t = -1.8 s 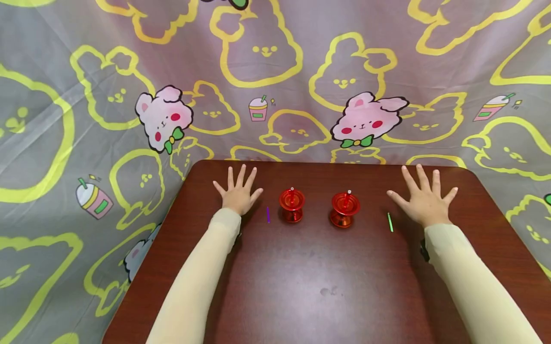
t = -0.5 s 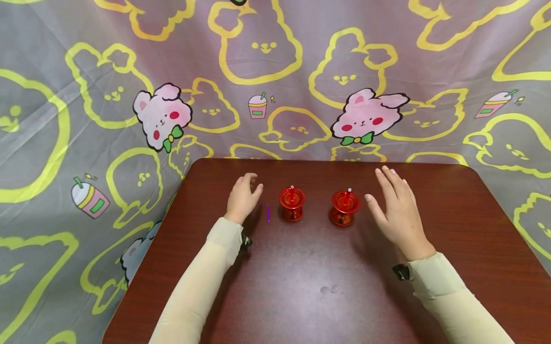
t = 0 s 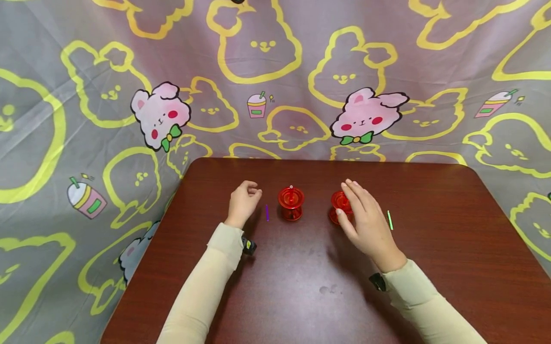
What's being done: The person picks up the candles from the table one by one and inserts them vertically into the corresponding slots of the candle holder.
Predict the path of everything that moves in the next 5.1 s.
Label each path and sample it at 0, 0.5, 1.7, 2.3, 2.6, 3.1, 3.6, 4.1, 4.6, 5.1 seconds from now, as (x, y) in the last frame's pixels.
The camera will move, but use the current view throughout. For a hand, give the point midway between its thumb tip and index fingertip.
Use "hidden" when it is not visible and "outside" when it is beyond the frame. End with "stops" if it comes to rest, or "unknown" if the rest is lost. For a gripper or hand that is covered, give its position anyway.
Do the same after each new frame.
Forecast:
left hand: (258, 188) (261, 200) (267, 210) (265, 208) (265, 208) (264, 207) (265, 209) (265, 203) (266, 202) (267, 197)
right hand: (341, 197) (315, 204) (297, 209) (296, 209) unknown

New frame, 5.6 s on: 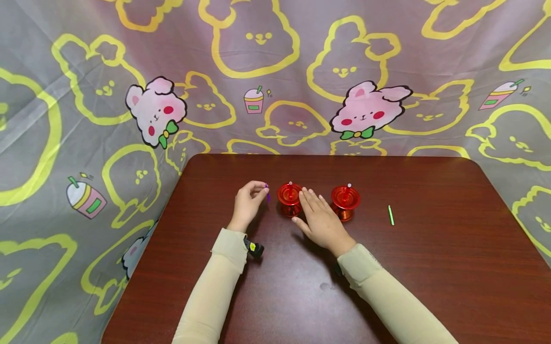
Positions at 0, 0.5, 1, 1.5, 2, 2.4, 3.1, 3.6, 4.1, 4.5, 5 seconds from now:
purple candle: (268, 194) (270, 187) (273, 185) (276, 183) (281, 180) (285, 178) (290, 175) stops
left hand: (267, 188) (270, 183) (272, 180) (275, 177) (280, 175) (285, 172) (289, 171) stops

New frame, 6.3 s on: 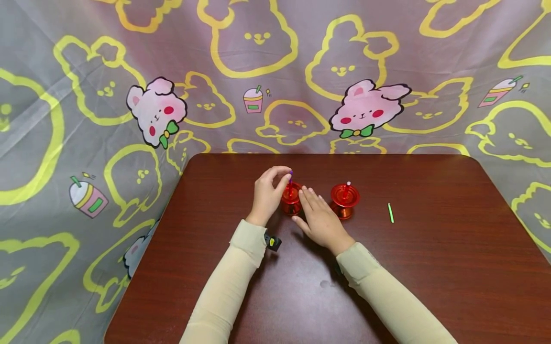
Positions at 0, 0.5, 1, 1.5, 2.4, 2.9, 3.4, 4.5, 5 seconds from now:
left hand: (290, 172) (284, 175) (285, 183) (288, 192) (322, 202) (330, 206) (335, 209) unknown
right hand: (296, 205) (296, 205) (302, 206) (319, 210) (363, 202) (376, 199) (383, 201) (390, 211) (390, 210)

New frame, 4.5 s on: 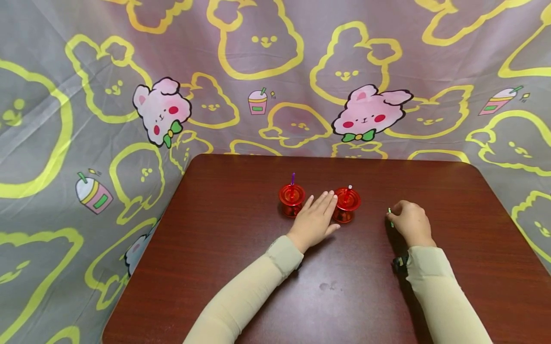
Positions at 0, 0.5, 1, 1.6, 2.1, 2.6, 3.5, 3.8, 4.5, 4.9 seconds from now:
green candle: (391, 218) (390, 217) (388, 213) (389, 211) (393, 213) (391, 214) (384, 211) (383, 208) (382, 202) (380, 198)
right hand: (391, 214) (390, 214) (391, 217) (391, 216) (393, 211) (392, 209) (386, 207) (386, 205) (385, 200) (384, 195)

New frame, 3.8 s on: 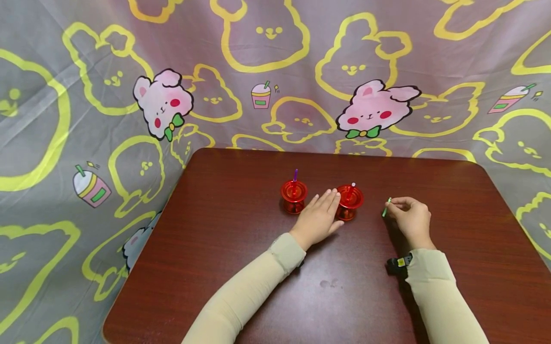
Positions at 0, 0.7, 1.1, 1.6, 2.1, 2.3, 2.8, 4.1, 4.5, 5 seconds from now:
green candle: (387, 207) (386, 201) (385, 197) (383, 193) (382, 188) (382, 187) (379, 184) (366, 179) (363, 179) (360, 177)
right hand: (389, 204) (389, 198) (388, 194) (389, 189) (388, 184) (387, 183) (384, 180) (370, 175) (369, 175) (365, 174)

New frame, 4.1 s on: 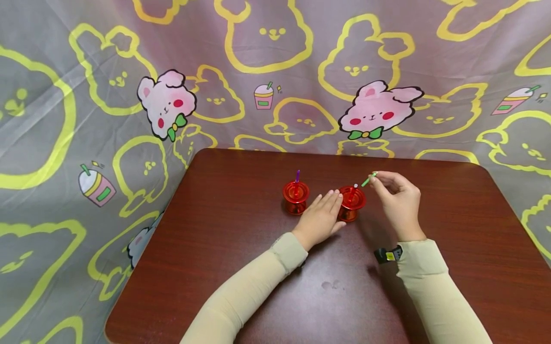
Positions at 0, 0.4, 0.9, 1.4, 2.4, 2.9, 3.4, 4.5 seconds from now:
right hand: (373, 176) (371, 176) (367, 175) (366, 175) (363, 175) stops

